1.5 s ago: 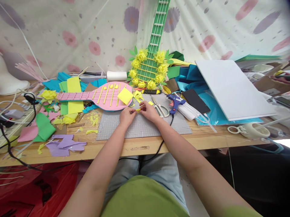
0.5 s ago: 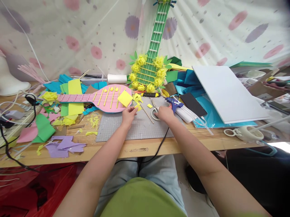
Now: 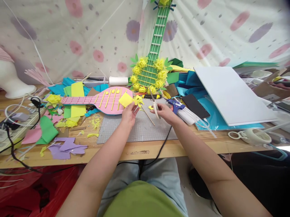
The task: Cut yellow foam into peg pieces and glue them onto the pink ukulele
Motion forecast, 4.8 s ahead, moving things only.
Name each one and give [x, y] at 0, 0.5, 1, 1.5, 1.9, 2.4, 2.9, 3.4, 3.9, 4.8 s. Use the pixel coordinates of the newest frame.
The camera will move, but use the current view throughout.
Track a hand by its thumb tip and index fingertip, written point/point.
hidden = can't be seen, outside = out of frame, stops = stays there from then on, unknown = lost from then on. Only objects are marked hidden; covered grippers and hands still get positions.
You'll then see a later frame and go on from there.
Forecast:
white-handled scissors: [155, 105] [147, 112] [146, 111] [146, 112] [148, 112] [149, 112] [151, 113] [153, 107] [146, 105] [147, 103]
small yellow foam piece: [136, 103] [137, 102] [137, 103] [137, 104] [136, 105] [136, 106] [137, 108] [141, 110] [141, 110] [139, 107]
left hand: [134, 103]/[133, 103] [135, 102]/[134, 101] [135, 103]/[134, 102] [135, 103]/[134, 102] [135, 103]/[134, 101] [137, 104]/[135, 105] [138, 107]/[137, 107] [143, 110]/[141, 111] [145, 115]/[142, 115] [139, 106]/[137, 107]
right hand: [150, 110]/[152, 108] [141, 115]/[146, 116] [141, 114]/[145, 116] [142, 116]/[147, 116] [144, 116]/[150, 116] [147, 117]/[153, 118] [151, 119]/[154, 120] [149, 114]/[153, 113] [142, 114]/[144, 109] [138, 108]/[142, 106]

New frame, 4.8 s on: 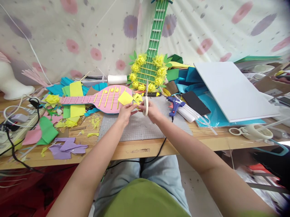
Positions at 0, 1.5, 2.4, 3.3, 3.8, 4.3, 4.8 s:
white-handled scissors: [146, 101] [147, 102] [146, 110] [145, 109] [146, 110] [148, 110] [149, 111]
left hand: [138, 104]/[137, 106] [140, 108]/[139, 107] [135, 100]/[133, 100] [136, 101]/[135, 100] [136, 102]/[135, 101] [137, 104]/[136, 102] [136, 106]/[136, 103]
right hand: [137, 106]/[142, 104] [140, 109]/[145, 104] [141, 114]/[145, 115] [140, 112]/[145, 114] [142, 114]/[148, 114] [145, 116]/[150, 116] [147, 117]/[152, 117]

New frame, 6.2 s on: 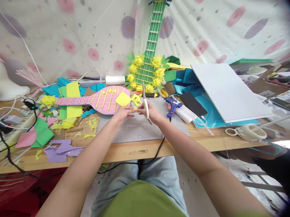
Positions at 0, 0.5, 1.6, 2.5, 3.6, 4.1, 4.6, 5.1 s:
white-handled scissors: [145, 104] [143, 102] [149, 105] [148, 104] [158, 101] stops
small yellow foam piece: [136, 108] [134, 108] hidden [104, 91] stops
right hand: [137, 110]/[142, 107] [135, 110]/[140, 106] [145, 109]/[147, 108] [145, 110]/[147, 108] [155, 107]/[157, 105] stops

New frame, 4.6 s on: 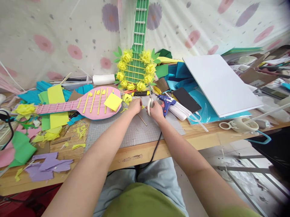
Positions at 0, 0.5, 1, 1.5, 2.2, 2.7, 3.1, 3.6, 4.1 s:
white-handled scissors: [150, 101] [150, 101] [150, 101] [155, 101] [147, 103] [146, 103] [146, 104] [147, 102] [143, 108]
small yellow foam piece: [143, 107] [143, 107] [142, 106] [141, 105] [137, 108] [136, 110] [136, 108] [136, 108] [131, 106]
left hand: [140, 107]/[142, 105] [141, 107]/[142, 105] [141, 107]/[143, 105] [142, 105]/[142, 104] [138, 108]/[137, 105] [137, 110]/[136, 108] [137, 108]/[136, 107] [137, 109]/[136, 108] [131, 104]/[130, 105]
right hand: [147, 107]/[149, 105] [148, 107]/[149, 105] [148, 107]/[149, 105] [145, 103]/[149, 103] [140, 108]/[143, 106] [139, 111]/[142, 107] [137, 111]/[142, 107] [138, 110]/[143, 106] [138, 111]/[142, 109]

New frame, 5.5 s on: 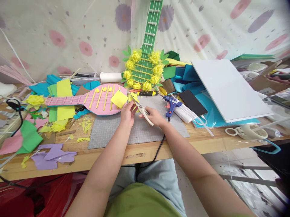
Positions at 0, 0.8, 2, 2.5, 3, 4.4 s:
white-handled scissors: [142, 111] [147, 111] [149, 107] [150, 107] [153, 103] [144, 112]
small yellow foam piece: [135, 103] [135, 103] [142, 107] [141, 107] [143, 105] [135, 103]
left hand: [133, 101]/[132, 102] [135, 101]/[133, 103] [144, 108]/[143, 106] [143, 109]/[144, 106] [145, 106]/[144, 106] [132, 101]/[130, 101]
right hand: [140, 115]/[146, 115] [143, 116]/[147, 116] [144, 106]/[144, 109] [143, 110]/[144, 109] [145, 106]/[149, 106] [140, 118]/[144, 116]

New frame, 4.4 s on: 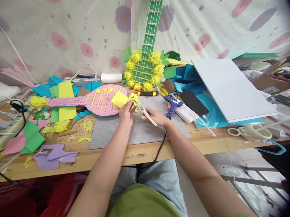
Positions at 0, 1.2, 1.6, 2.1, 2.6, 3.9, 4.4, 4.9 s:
left hand: [132, 101]/[130, 101] [136, 103]/[135, 103] [137, 103]/[135, 104] [137, 103]/[134, 104] [136, 103]/[135, 103] [135, 106]/[135, 105] [134, 108]/[135, 105] unknown
right hand: [141, 118]/[145, 116] [142, 116]/[147, 116] [145, 115]/[149, 116] [145, 116]/[150, 116] [147, 116]/[148, 118] [146, 117]/[150, 117] stops

